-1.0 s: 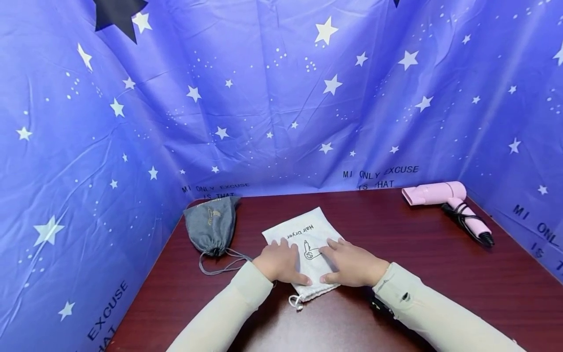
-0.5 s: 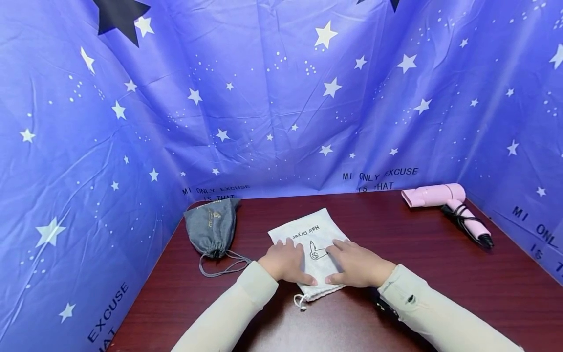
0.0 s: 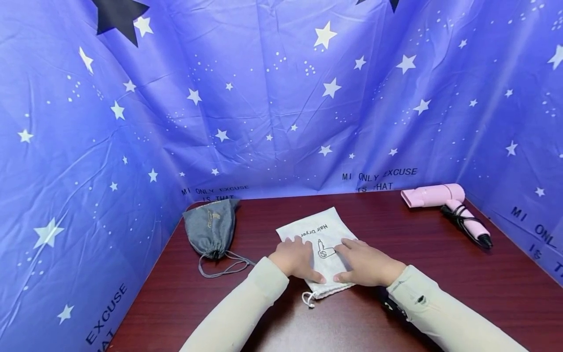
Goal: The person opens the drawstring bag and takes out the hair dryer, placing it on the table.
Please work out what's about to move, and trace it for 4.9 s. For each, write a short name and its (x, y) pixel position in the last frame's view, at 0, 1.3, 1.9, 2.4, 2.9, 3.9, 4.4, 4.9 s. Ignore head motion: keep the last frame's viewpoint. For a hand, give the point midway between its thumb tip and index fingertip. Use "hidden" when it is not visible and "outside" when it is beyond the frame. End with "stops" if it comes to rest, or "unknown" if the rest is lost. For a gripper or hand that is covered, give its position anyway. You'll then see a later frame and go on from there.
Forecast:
white drawstring bag: (323, 251) (346, 245) (358, 243) (367, 240) (374, 236) (383, 233) (387, 231) (391, 230)
left hand: (321, 267) (344, 262) (357, 258) (365, 253) (374, 251) (383, 262) (387, 269) (392, 276)
right hand: (343, 264) (366, 261) (377, 258) (383, 251) (391, 248) (399, 244) (402, 242) (405, 238)

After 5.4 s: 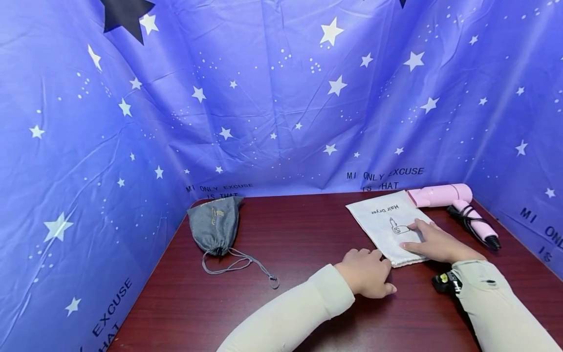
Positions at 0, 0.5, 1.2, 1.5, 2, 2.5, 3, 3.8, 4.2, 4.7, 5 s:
left hand: (400, 282) (401, 287) (380, 286) (369, 278) (340, 271) (314, 265) (294, 263) (253, 245) (245, 242) (232, 238) (229, 239)
right hand: (413, 237) (414, 236) (396, 235) (378, 236) (347, 237) (316, 243) (297, 250) (265, 250) (257, 248) (248, 254) (244, 254)

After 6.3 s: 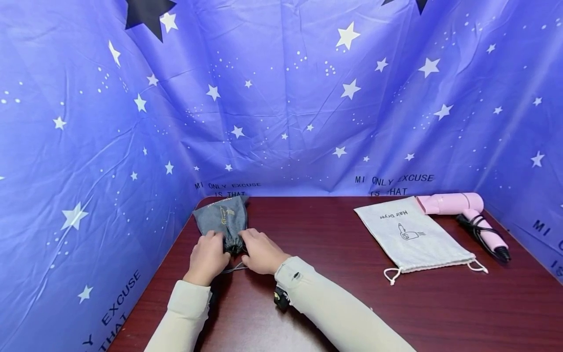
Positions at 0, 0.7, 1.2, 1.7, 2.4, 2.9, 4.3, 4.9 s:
gray drawstring bag: (223, 222) (225, 223) (227, 224) (231, 226) (239, 229) (244, 231) (263, 236) (271, 237)
left hand: (233, 247) (239, 251) (241, 252) (244, 256) (253, 259) (256, 261) (273, 271) (288, 269)
right hand: (248, 245) (250, 249) (253, 250) (257, 252) (265, 256) (270, 258) (289, 268) (303, 271)

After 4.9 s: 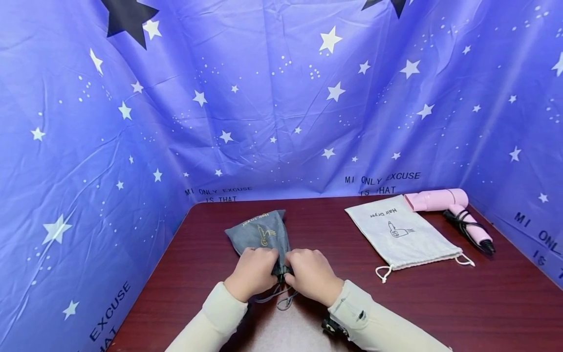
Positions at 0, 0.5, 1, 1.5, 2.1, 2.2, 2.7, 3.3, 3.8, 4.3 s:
gray drawstring bag: (262, 241) (275, 243) (288, 246) (288, 245) (288, 242) stops
left hand: (280, 272) (291, 276) (297, 281) (296, 282) (296, 277) (297, 275) (299, 260) (298, 255) stops
right hand: (296, 273) (310, 279) (317, 285) (314, 285) (314, 277) (315, 274) (314, 258) (314, 252) stops

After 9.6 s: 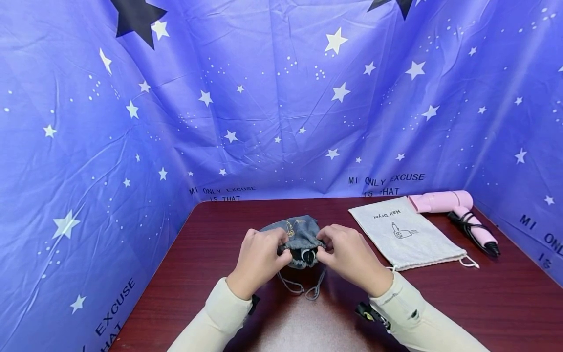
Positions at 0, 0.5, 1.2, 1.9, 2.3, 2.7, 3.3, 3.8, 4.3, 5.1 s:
left hand: (293, 248) (292, 247) (292, 247) (291, 245) (293, 254) (291, 261) (284, 258) stops
right hand: (326, 246) (327, 245) (325, 248) (317, 255) (320, 251) (322, 248) (325, 245) (327, 245) stops

